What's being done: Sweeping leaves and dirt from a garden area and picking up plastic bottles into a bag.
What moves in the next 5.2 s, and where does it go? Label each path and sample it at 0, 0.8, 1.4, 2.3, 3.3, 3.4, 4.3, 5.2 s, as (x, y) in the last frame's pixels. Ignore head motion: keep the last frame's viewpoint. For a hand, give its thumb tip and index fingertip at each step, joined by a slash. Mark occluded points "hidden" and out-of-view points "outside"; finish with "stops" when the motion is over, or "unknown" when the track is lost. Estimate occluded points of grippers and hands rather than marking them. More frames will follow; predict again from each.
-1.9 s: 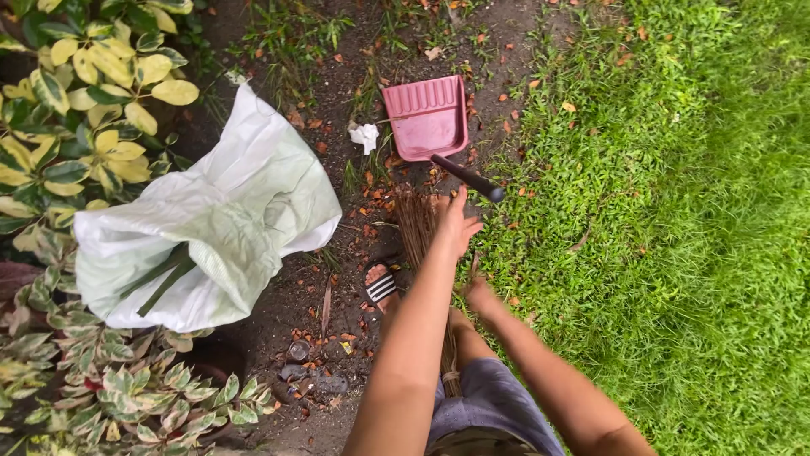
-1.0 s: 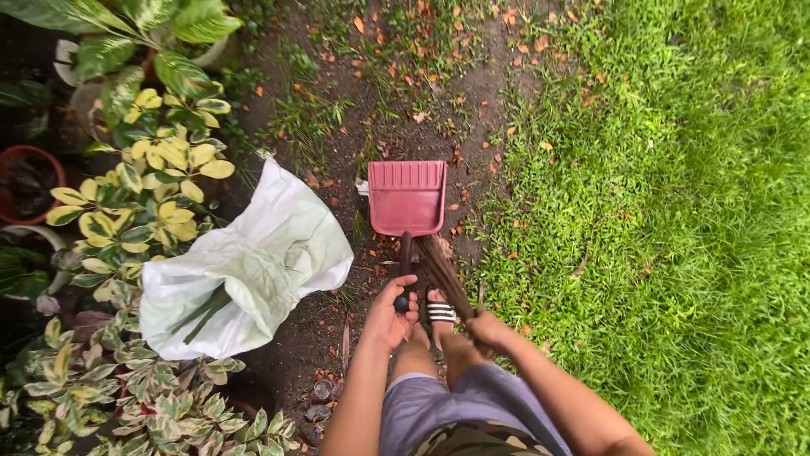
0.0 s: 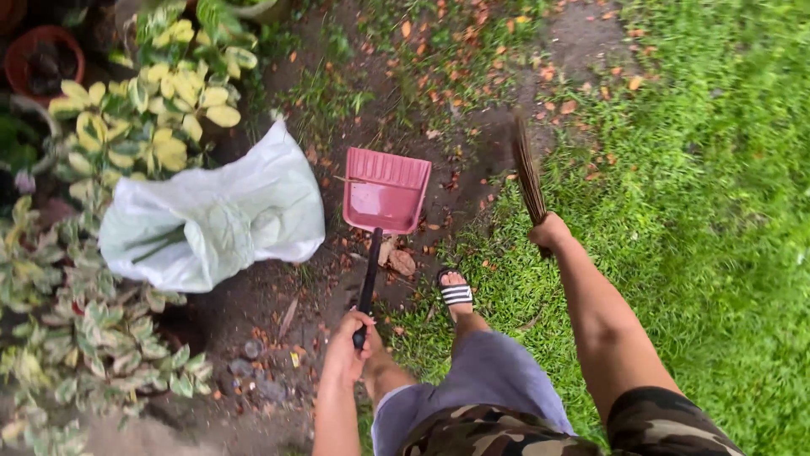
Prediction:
pink long-handled dustpan: (385, 193) (307, 343) (295, 389) (272, 452) outside outside outside (275, 447)
brown stick broom: (529, 177) (405, 196) (383, 295) (386, 331) (314, 425) (341, 399) (304, 356) (270, 387)
crumpled white tissue: (347, 187) (347, 187) (319, 295) (347, 298) (278, 387) (291, 369) (312, 364) (312, 364)
pile of dry leaves and dirt: (397, 258) (397, 258) (397, 258) (397, 258) (268, 379) (258, 389) (258, 389) (239, 400)
left hand: (356, 319)/(364, 322) (332, 431)/(339, 432) outside outside outside outside outside (301, 455)/(302, 449)
right hand: (527, 237)/(534, 228) (448, 245)/(449, 221) (443, 336)/(434, 314) (417, 383)/(420, 372) outside/(354, 453) (372, 439)/(372, 428) (337, 397)/(342, 382) (319, 391)/(314, 378)

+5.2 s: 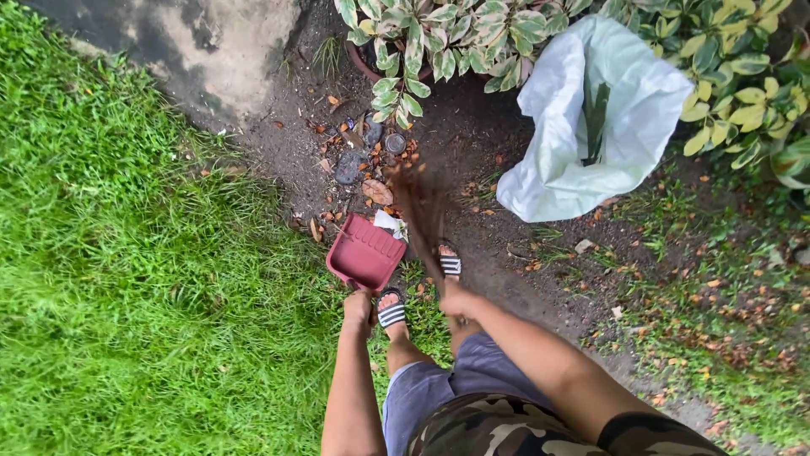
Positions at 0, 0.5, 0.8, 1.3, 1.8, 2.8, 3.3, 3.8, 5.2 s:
pink long-handled dustpan: (366, 255) (366, 240) (363, 216) (354, 218) (347, 223) (341, 235) (344, 240) (341, 245) (219, 290)
brown stick broom: (423, 234) (432, 191) (433, 153) (402, 177) (372, 148) (402, 201) (410, 178) (405, 240) (330, 226)
crushed clear plastic bottle: (358, 152) (358, 152) (358, 152) (358, 152) (348, 162) (341, 203) (354, 211) (336, 244) (237, 265)
small clear plastic cup: (395, 144) (395, 144) (395, 144) (372, 193) (411, 250) stops
pile of dry leaves and dirt: (386, 184) (368, 221) (366, 199) (356, 203) (346, 209) (345, 235) (350, 242) (352, 255) (238, 296)
left hand: (368, 291)/(377, 292) (356, 287)/(367, 286) (358, 263)/(366, 261) (349, 271)/(361, 263) (345, 257)/(360, 251) (353, 270)/(361, 269) (362, 284)/(368, 280) (361, 303)/(362, 291) (247, 431)/(249, 409)
right hand: (444, 305)/(443, 287) (499, 254)/(487, 220) (468, 207)/(463, 183) (484, 210)/(459, 180) (439, 186)/(436, 181) (477, 228)/(474, 224) (469, 211)/(461, 198) (483, 268)/(460, 250) (395, 249)/(379, 234)

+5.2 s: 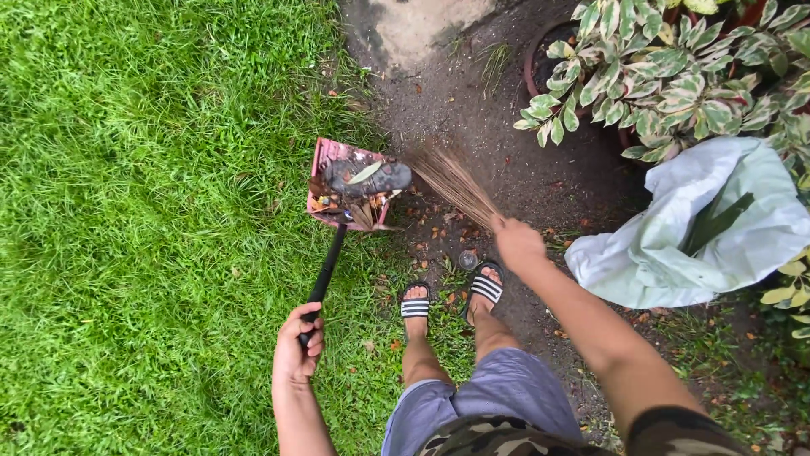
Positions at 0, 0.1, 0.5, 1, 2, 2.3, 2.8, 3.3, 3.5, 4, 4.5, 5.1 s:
pink long-handled dustpan: (351, 186) (340, 179) (337, 195) (366, 205) (406, 205) (413, 217) (418, 215) (412, 211) (411, 209) (412, 210) (435, 211) (605, 222)
brown stick broom: (458, 187) (442, 188) (484, 248) (423, 300) (524, 282) (564, 279) (465, 253) (500, 245) (479, 226) (439, 261) (553, 290) (521, 288)
crushed clear plastic bottle: (367, 176) (360, 169) (362, 184) (393, 193) (429, 206) (432, 224) (439, 223) (443, 234) (443, 234) (454, 230) (467, 225) (656, 251)
small clear plastic cup: (467, 261) (467, 261) (467, 261) (467, 261) (509, 220) (528, 210) (466, 206) (405, 219) (405, 218) (407, 215) (409, 212) (496, 193)
pile of dry leaves and dirt: (348, 204) (336, 197) (331, 210) (358, 216) (396, 211) (403, 222) (413, 218) (415, 220) (413, 218) (411, 218) (439, 208) (606, 223)
left hand: (310, 324)/(317, 306) (299, 325)/(306, 306) (285, 316)/(293, 300) (302, 303)/(311, 294) (354, 260)/(361, 256) (377, 260)/(383, 257) (413, 252)/(413, 253) (397, 244)/(394, 245) (396, 244)/(393, 245) (379, 269)/(378, 267) (360, 277)/(357, 272) (452, 315)/(455, 317)
right hand: (508, 237)/(497, 218) (485, 235)/(473, 214) (527, 297)/(519, 276) (453, 353)/(453, 329) (559, 360)/(559, 327) (579, 356)/(578, 330) (462, 331)/(465, 307) (523, 310)/(525, 283) (482, 300)/(483, 286) (471, 340)/(466, 312) (542, 366)/(551, 346) (501, 334)/(515, 324)

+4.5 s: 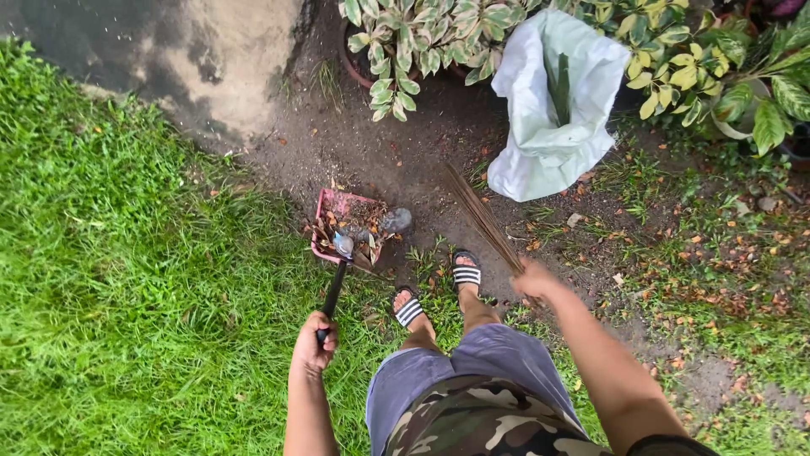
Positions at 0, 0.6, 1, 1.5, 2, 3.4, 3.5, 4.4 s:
pink long-handled dustpan: (349, 229) (436, 159) (592, 104) (655, 45) outside outside outside outside
brown stick broom: (485, 223) (466, 238) (468, 248) stops
white sack: (554, 108) (554, 108) (554, 108) (554, 108) (567, 115) (569, 149) (577, 146) (581, 126)
crushed clear plastic bottle: (381, 223) (483, 154) (647, 112) (718, 57) (732, 12) outside (804, 118) hidden
small clear plastic cup: (343, 242) (411, 182) (519, 136) (568, 86) (605, 21) (731, 108) (734, 103) hidden
pile of dry leaves and dirt: (351, 225) (441, 159) (608, 99) (671, 36) outside outside outside outside
left hand: (326, 322)/(321, 320) (372, 303)/(380, 303) (508, 266)/(496, 239) (552, 185)/(536, 160) (625, 126)/(626, 98) outside outside outside
right hand: (513, 286)/(511, 266) (472, 284)/(478, 268) (477, 289)/(469, 274) (574, 181)/(574, 174) (572, 142)/(574, 145) (633, 170)/(634, 170) (636, 170)/(636, 168) (694, 149)/(715, 140)

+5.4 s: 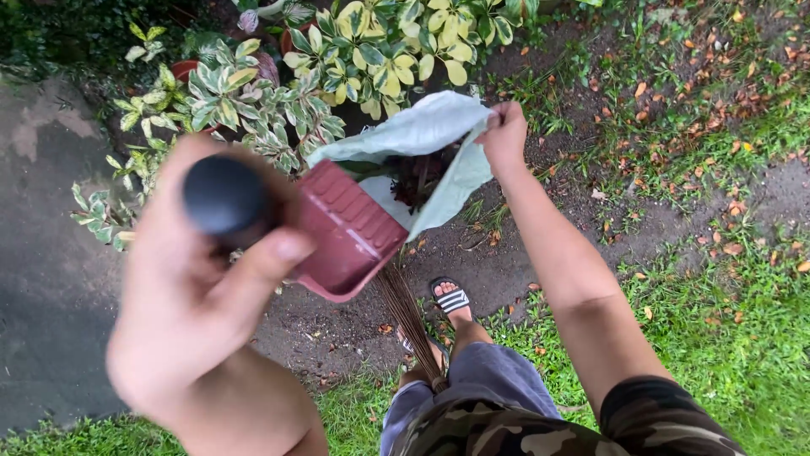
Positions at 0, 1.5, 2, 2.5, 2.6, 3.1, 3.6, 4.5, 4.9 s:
pink long-handled dustpan: (339, 233) (267, 374) (253, 413) outside outside outside (273, 434) (289, 406) (310, 384)
brown stick broom: (410, 324) (406, 322) (383, 321) (250, 379) (232, 389) (328, 391) (367, 368) (366, 367) (374, 345)
white sack: (411, 158) (396, 187) stops
left hand: (313, 248)/(277, 207) (241, 442)/(225, 449) outside outside outside outside outside (310, 439)/(303, 438) (328, 421)/(322, 420)
right hand: (493, 114)/(492, 112) (438, 369)/(431, 339) (424, 352)/(425, 346) (310, 374)/(301, 362) (290, 384)/(273, 370) (380, 389)/(374, 372) (398, 419)/(403, 404) (418, 411)/(421, 390) (418, 396)/(422, 374)

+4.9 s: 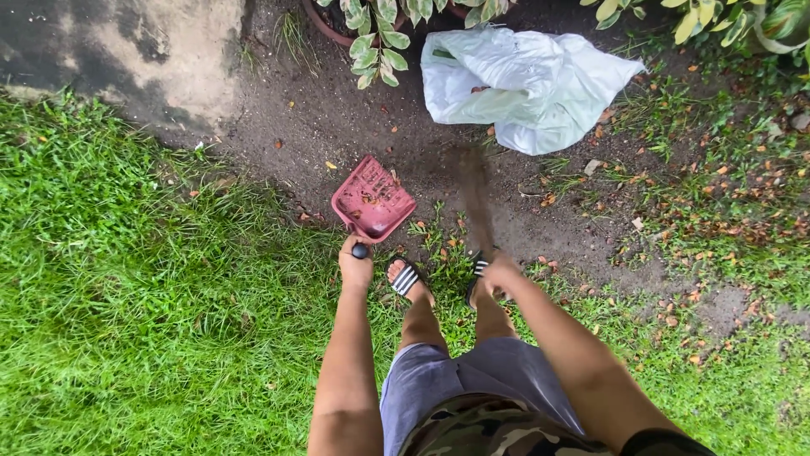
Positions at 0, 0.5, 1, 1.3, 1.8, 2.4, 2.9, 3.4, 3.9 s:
pink long-handled dustpan: (373, 200) (359, 208) (335, 231) (358, 218) (461, 118) (511, 13) outside outside outside
brown stick broom: (477, 205) (461, 201) (411, 245) (472, 217) (470, 221) (498, 207) stops
white sack: (525, 89) (525, 89) (525, 89) (525, 89) (525, 89) (525, 89) (542, 87) (555, 109) (572, 131)
left hand: (368, 248)/(366, 243) (350, 272)/(346, 266) (333, 271)/(330, 266) (332, 274)/(329, 269) (398, 213)/(390, 203) (453, 90)/(436, 78) outside outside outside
right hand: (483, 277)/(489, 262) (496, 281)/(494, 259) (467, 313)/(462, 279) (481, 282)/(484, 265) (462, 283)/(472, 250) (498, 82)/(506, 89) (562, 100)/(560, 72) (617, 178)/(615, 138) (666, 167)/(686, 132)

